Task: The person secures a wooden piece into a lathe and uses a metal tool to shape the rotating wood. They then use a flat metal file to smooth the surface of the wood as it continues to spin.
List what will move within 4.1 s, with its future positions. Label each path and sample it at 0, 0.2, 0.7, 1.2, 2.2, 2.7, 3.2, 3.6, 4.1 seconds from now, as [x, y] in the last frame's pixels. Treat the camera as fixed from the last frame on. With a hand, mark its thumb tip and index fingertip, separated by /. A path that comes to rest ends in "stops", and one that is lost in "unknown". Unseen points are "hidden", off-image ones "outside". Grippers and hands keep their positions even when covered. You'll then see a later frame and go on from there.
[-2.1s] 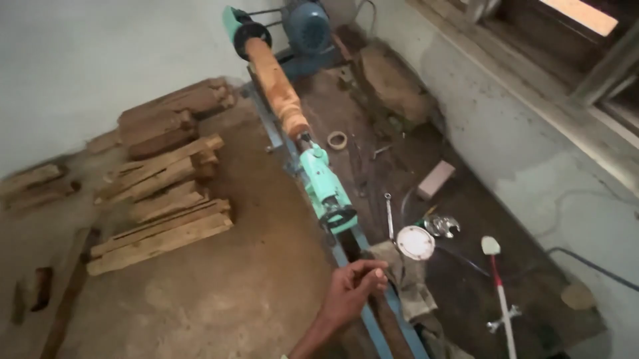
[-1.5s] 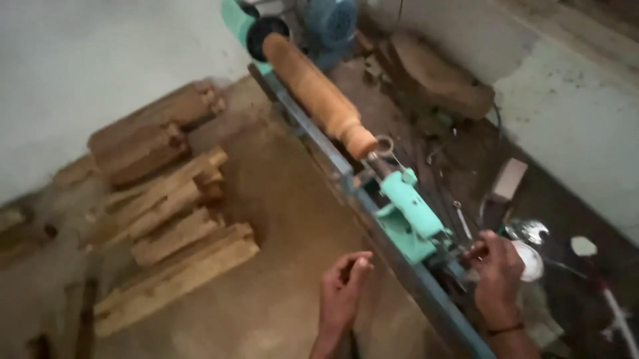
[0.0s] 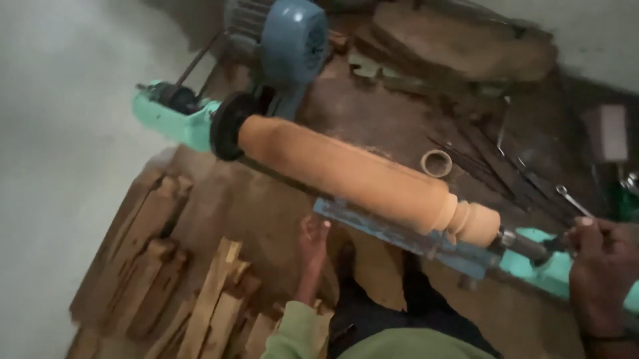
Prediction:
left hand: [321, 224]/[308, 217] [329, 221]/[320, 215] [330, 215]/[329, 220] [328, 212]/[329, 214] [426, 230]/[418, 236] [396, 250]/[393, 246] [391, 240]/[382, 245] [422, 201]/[415, 214] [419, 210]/[412, 226]
right hand: [581, 223]/[574, 230] [543, 284]/[537, 282] [486, 275]/[474, 268] [483, 266]/[463, 275] outside [575, 174]/[575, 175] [553, 180]/[559, 169] [356, 98]/[357, 99] [238, 80]/[236, 80]

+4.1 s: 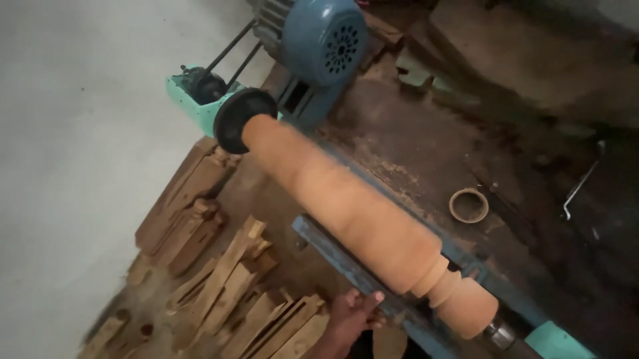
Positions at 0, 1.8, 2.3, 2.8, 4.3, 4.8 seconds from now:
right hand: [207, 124]/[216, 117] outside outside outside outside outside

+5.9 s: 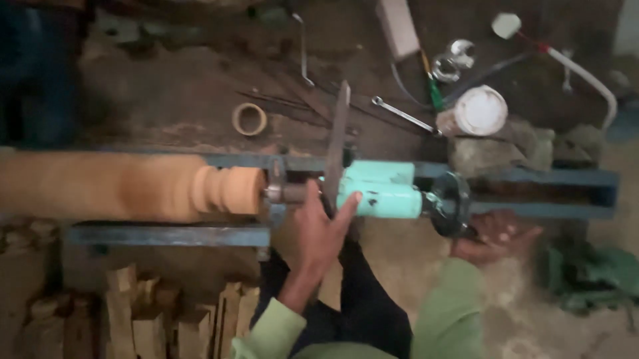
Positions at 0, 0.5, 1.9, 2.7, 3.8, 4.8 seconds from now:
long flat metal file-like chisel: [335, 152] [338, 182] [133, 277] [134, 279] [148, 289] [251, 331]
black tailstock handwheel: [449, 204] [456, 238] hidden [448, 235] stops
tailstock locking lever with black knob: [340, 181] [340, 181] [349, 183] [351, 211] [355, 218] [311, 242]
left hand: [355, 205]/[337, 197] [356, 221]/[338, 216] [133, 329]/[136, 309] [140, 326]/[147, 312] [127, 323]/[128, 345] [215, 330]/[213, 325]
right hand: [520, 232]/[498, 235] [588, 232]/[543, 237] [344, 176]/[362, 165] [328, 206]/[327, 198] [362, 187]/[365, 188] outside/[270, 348]

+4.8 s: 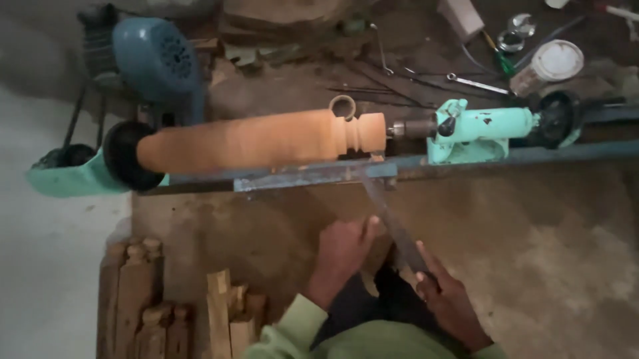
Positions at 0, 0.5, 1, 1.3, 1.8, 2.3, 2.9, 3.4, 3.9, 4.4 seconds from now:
long flat metal file-like chisel: [397, 231] [384, 224] [375, 219] [371, 216] [381, 215] [380, 214] [380, 213] [384, 211] [389, 209] [382, 213]
left hand: [372, 224]/[364, 228] [370, 207]/[385, 180] [367, 199]/[384, 176] stops
right hand: [414, 272]/[416, 248] [389, 267]/[397, 242] [371, 265]/[385, 243] [366, 263]/[382, 243] [385, 261]/[396, 238] [384, 262]/[393, 240] [383, 260]/[395, 238] [390, 256]/[400, 235] [401, 251]/[409, 231] [383, 260]/[392, 240]

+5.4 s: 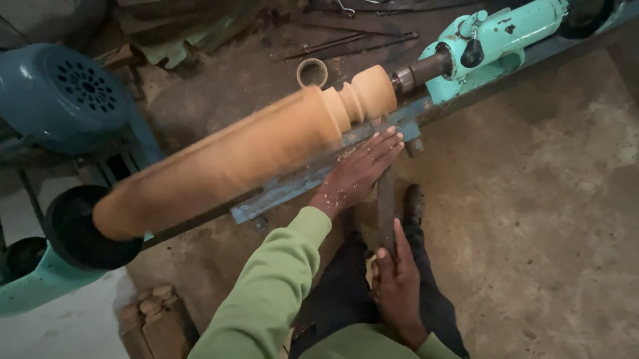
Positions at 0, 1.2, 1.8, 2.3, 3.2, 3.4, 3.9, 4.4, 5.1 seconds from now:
long flat metal file-like chisel: [385, 196] [384, 199] [382, 196] [380, 192] [416, 187] [417, 184] [404, 185] [401, 187] [427, 177]
left hand: [380, 165]/[403, 142] [382, 163]/[406, 141] [379, 158]/[403, 137] [378, 157]/[402, 135] [393, 162]/[407, 132] [393, 163]/[406, 132] [389, 160]/[406, 132] [383, 154]/[405, 129] [401, 161]/[411, 128]
right hand: [379, 253]/[394, 222] [376, 253]/[392, 223] [374, 249]/[390, 219] [370, 246]/[386, 215] [436, 234]/[439, 202] [434, 235]/[436, 204] [416, 240]/[421, 208] [408, 238]/[414, 208] [454, 220]/[453, 192]

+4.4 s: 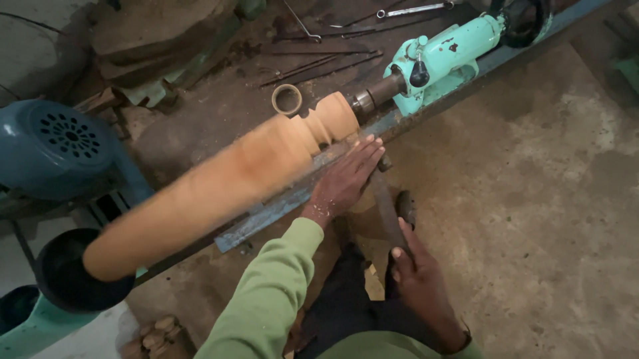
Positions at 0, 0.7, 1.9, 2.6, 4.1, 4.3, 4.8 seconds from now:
long flat metal file-like chisel: [384, 201] [407, 190] [412, 186] [414, 185] [405, 185] [405, 187] [412, 180]
left hand: [364, 171]/[382, 146] [382, 176]/[388, 144] [386, 174]/[392, 143] stops
right hand: [395, 250]/[399, 221] [436, 230]/[434, 203] [442, 227]/[438, 202] [447, 224]/[442, 199] [430, 225]/[431, 205] [430, 229]/[428, 208] [446, 216]/[443, 194]

